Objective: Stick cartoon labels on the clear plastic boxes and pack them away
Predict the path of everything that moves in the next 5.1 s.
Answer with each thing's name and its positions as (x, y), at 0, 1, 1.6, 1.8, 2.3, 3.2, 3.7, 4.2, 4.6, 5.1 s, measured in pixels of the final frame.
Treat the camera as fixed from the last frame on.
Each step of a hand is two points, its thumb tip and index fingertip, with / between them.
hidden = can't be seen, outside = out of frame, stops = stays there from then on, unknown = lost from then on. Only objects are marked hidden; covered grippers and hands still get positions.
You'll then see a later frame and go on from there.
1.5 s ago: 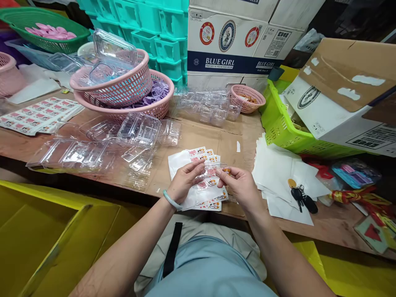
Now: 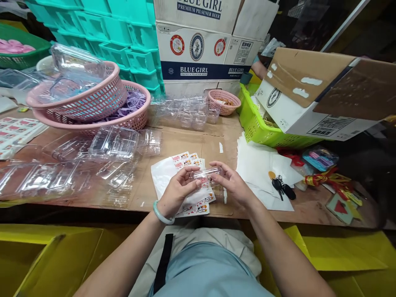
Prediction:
cartoon sticker sheet: (178, 180) (178, 180) (178, 180) (178, 180) (191, 207) (200, 199) (200, 191) (191, 196) stops
clear plastic box: (205, 174) hidden hidden hidden (251, 161) stops
stack of clear plastic boxes: (189, 118) (192, 110) (194, 130) (196, 131) (196, 131) (196, 131) (196, 131) (196, 131) (196, 131) (185, 126)
cartoon label: hidden hidden hidden hidden hidden hidden (220, 158) (202, 153) (232, 132) (231, 113)
left hand: (204, 181)/(201, 170) (192, 110)/(171, 112) (187, 124)/(173, 125) (183, 138)/(166, 133) (182, 185)/(180, 181) (197, 170)/(198, 175) (189, 164)/(188, 170) (201, 156)/(203, 159) (194, 153)/(191, 139) (199, 149)/(204, 141)
right hand: (212, 175)/(211, 164) (216, 105)/(217, 106) (208, 127)/(213, 122) (213, 133)/(219, 127) (194, 186)/(191, 170) (195, 174)/(194, 169) (227, 155)/(224, 156) (200, 170)/(208, 150) (223, 137)/(226, 129) (219, 133)/(230, 115)

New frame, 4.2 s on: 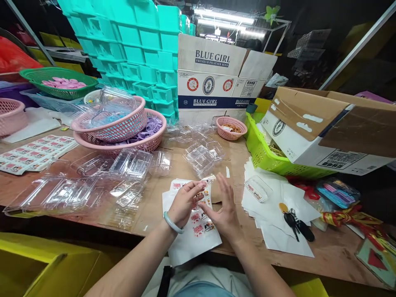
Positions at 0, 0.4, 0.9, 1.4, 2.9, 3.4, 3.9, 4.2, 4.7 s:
clear plastic box: hidden hidden hidden (225, 163) (206, 192) (203, 194) (204, 194) (205, 193) (233, 205)
stack of clear plastic boxes: (204, 156) (204, 156) (194, 151) (190, 157) stops
cartoon label: (209, 179) (238, 159) (237, 141) (251, 162) (215, 190) (209, 192) (210, 192) (209, 194) (228, 206)
left hand: (207, 183)/(209, 186) (201, 178)/(199, 164) (206, 174)/(211, 166) unknown
right hand: (206, 197)/(215, 176) (229, 163)/(232, 156) (226, 158)/(237, 142) (231, 174)/(247, 160) (219, 190)/(218, 193) (213, 192)/(213, 198) (213, 191)/(214, 198) (213, 193)/(216, 200) (235, 207)/(232, 194)

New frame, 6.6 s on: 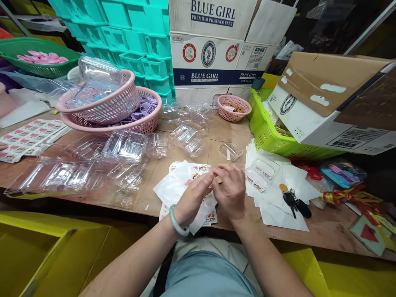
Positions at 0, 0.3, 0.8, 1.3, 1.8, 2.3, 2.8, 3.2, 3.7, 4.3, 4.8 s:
clear plastic box: (230, 151) (230, 151) (230, 151) (228, 149) (200, 174) (196, 176) (201, 174) (199, 176) stops
cartoon label: hidden (212, 175) (213, 167) (213, 157) (212, 148) (222, 153) (210, 174) (208, 174) (205, 175) (203, 176) (201, 178)
left hand: (209, 174)/(217, 175) (211, 173)/(213, 177) (211, 172)/(213, 174) (208, 173)/(208, 167) (198, 178)/(197, 157) (191, 175)/(192, 167) (192, 172)/(195, 169) (192, 172)/(195, 168) (191, 172)/(195, 169) (191, 172)/(195, 169) (197, 178)/(195, 169)
right hand: (216, 178)/(215, 169) (225, 171)/(219, 160) (209, 182)/(218, 166) (225, 154)/(238, 134) (213, 186)/(209, 152) (214, 161)/(215, 156) (207, 175)/(206, 176) (204, 174)/(204, 174) (201, 176)/(202, 175) stops

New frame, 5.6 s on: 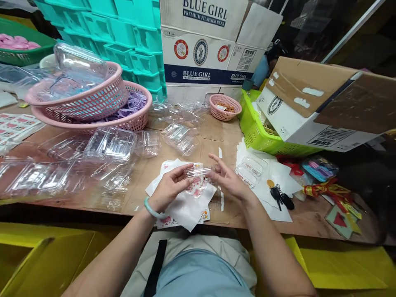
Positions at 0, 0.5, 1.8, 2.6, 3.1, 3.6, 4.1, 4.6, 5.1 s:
cartoon sticker sheet: (184, 196) (184, 192) (191, 184) (185, 192) stops
clear plastic box: (200, 173) (229, 149) stops
clear plastic box: hidden hidden hidden hidden (209, 122) (186, 177) (186, 179) (184, 180) (186, 176)
cartoon label: (200, 175) hidden (230, 149) stops
cartoon label: hidden hidden (216, 164) (214, 146) (218, 114) (221, 153) (187, 181) (185, 183) (186, 180)
left hand: (196, 178)/(195, 165) (173, 176)/(169, 171) (181, 183)/(182, 174) (189, 167)/(190, 163) (199, 169)/(198, 164) (187, 172)/(188, 163) (181, 173)/(189, 170) (181, 172)/(189, 170) (188, 183)/(188, 169)
right hand: (208, 174)/(207, 156) (217, 156)/(219, 145) (225, 159)/(220, 160) (207, 148)/(205, 147) (205, 129)/(214, 114) (219, 161)/(221, 155) (195, 177)/(194, 177) (191, 179)/(191, 181) (196, 177)/(203, 168)

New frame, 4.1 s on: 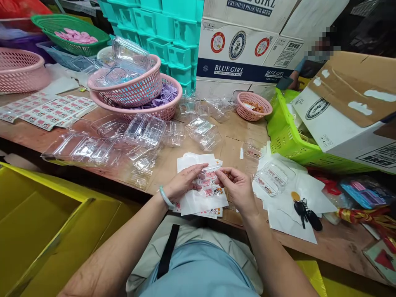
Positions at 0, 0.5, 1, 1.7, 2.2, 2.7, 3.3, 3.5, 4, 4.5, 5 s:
cartoon sticker sheet: (202, 186) (202, 186) (202, 186) (199, 185) (204, 175) (203, 171) (205, 174) (208, 177) (208, 178) (205, 193) (205, 193)
clear plastic box: (210, 172) (209, 173) (210, 170) (262, 132) (263, 140) stops
cartoon label: (212, 174) (211, 176) (210, 173) (262, 132) (263, 139) stops
left hand: (204, 167)/(210, 165) (204, 165)/(210, 165) (209, 177)/(208, 164) (196, 168)/(190, 153) (195, 158)/(194, 152) (208, 173)/(209, 166) (212, 176)/(214, 172) (212, 177)/(215, 173) (215, 179)/(216, 174) (204, 185)/(198, 167) (218, 158)/(219, 157)
right hand: (217, 172)/(215, 173) (214, 174)/(212, 175) (217, 173)/(225, 165) (261, 134)/(271, 129) (217, 166)/(215, 163) (211, 179)/(216, 166) (215, 184)/(215, 173) (221, 179)/(216, 175) (222, 178)/(218, 175) (242, 174)/(241, 164) (236, 151)/(233, 152)

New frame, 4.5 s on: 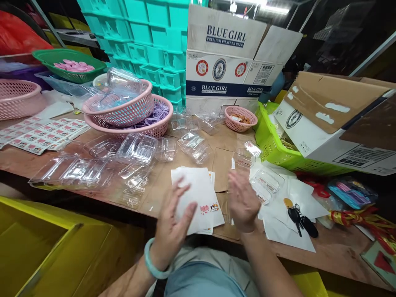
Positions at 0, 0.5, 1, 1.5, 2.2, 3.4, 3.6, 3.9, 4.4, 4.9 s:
clear plastic box: hidden hidden (212, 120) (233, 149) (206, 182) (197, 190) (197, 190) (197, 190) (200, 189) (288, 179)
nested clear plastic boxes: (208, 124) (208, 124) (208, 120) (230, 147) (221, 164) stops
cartoon label: hidden (230, 160) hidden hidden (250, 166) (199, 194) (199, 194) (199, 194) (203, 193) (291, 185)
left hand: (193, 200)/(187, 182) (207, 171)/(209, 169) (210, 181)/(212, 172) (220, 164)/(227, 142) (211, 190)/(206, 172) (194, 184)/(196, 178) (194, 183)/(197, 177) (195, 184)/(197, 178) (202, 191)/(198, 178) (229, 219)/(229, 195)
right hand: (230, 185)/(228, 175) (225, 163)/(223, 164) (207, 129)/(227, 115) unknown

